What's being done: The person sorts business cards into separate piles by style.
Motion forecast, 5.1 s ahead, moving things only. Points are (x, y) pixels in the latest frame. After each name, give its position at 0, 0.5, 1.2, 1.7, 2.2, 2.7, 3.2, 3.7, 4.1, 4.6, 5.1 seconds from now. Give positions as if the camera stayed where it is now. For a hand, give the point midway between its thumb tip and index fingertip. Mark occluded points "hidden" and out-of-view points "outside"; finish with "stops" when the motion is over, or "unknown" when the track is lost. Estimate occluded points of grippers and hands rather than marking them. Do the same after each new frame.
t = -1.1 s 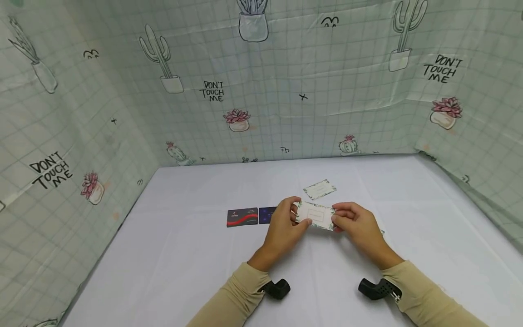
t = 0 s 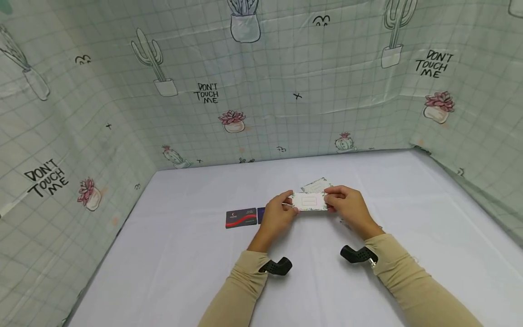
left hand: (296, 199) (299, 205) (301, 203) (299, 206) (292, 196) (305, 203) (335, 212) (350, 213) (351, 214) (350, 216) (353, 218)
right hand: (325, 194) (328, 200) (328, 201) (328, 202) (327, 202) (340, 197) (365, 209) (370, 228) stops

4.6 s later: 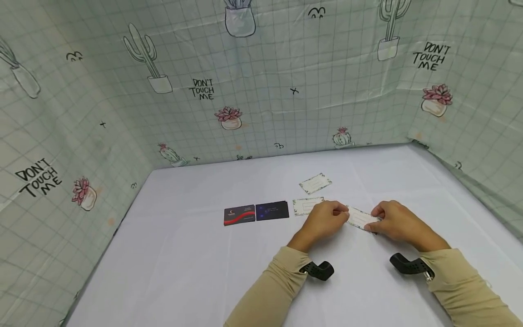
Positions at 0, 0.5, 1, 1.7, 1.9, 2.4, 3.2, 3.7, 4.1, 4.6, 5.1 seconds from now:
white floral-bordered business card: (361, 220) (367, 222) (370, 222) (372, 218) (373, 216) (379, 213) (370, 208) (371, 204) (367, 205) (350, 200) (331, 201)
left hand: (349, 211) (351, 214) (353, 214) (351, 209) (350, 208) (351, 209) (342, 205) (340, 204) (337, 203) (323, 199) (311, 197)
right hand: (369, 221) (371, 222) (370, 221) (371, 221) (370, 220) (370, 218) (368, 206) (370, 202) (368, 200) (356, 198) (343, 192)

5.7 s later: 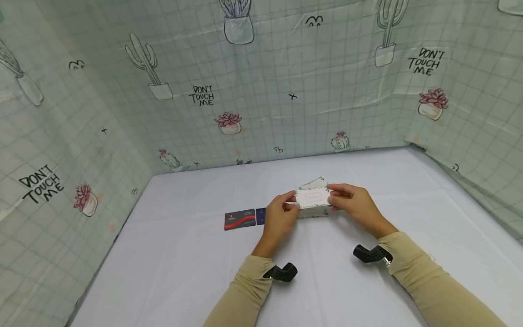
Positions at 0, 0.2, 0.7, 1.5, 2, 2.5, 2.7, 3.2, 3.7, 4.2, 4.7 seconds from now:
white floral-bordered business card: (313, 197) (310, 200) (310, 201) (311, 204) (312, 206) (311, 208) stops
left hand: (298, 198) (295, 199) (296, 202) (298, 205) (297, 209) (297, 209) (297, 210) (298, 210) (300, 211) (303, 209) (304, 206)
right hand: (329, 193) (326, 194) (325, 198) (326, 203) (326, 206) (327, 208) (327, 208) (328, 208) (329, 207) (329, 199) (329, 187)

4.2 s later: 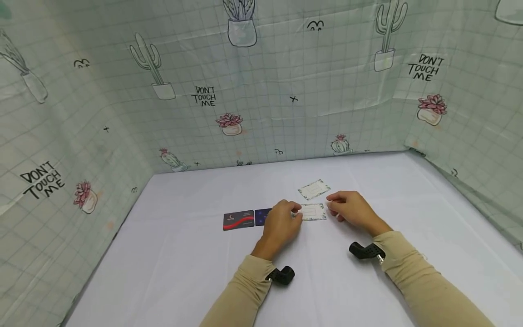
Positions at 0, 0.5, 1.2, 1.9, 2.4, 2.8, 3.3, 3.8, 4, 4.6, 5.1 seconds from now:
left hand: (302, 210) (303, 208) (304, 197) (306, 192) (306, 191) (307, 190) (304, 189) (300, 187) (300, 186) (298, 187) (295, 194)
right hand: (328, 201) (328, 189) (329, 184) (329, 185) (329, 183) (332, 183) (329, 185) (329, 188) (328, 188) (327, 190) (326, 193)

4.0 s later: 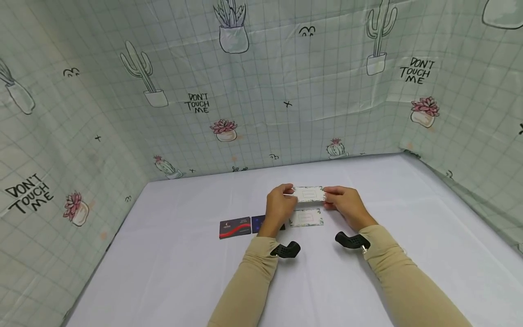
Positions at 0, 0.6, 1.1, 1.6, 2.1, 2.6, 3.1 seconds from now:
white floral-bordered business card: (309, 194) (307, 195) (306, 203) (306, 210) (305, 213) stops
left hand: (296, 190) (294, 192) (291, 199) (292, 208) (291, 209) (291, 210) (297, 214)
right hand: (324, 192) (324, 194) (322, 197) (321, 204) (320, 206) stops

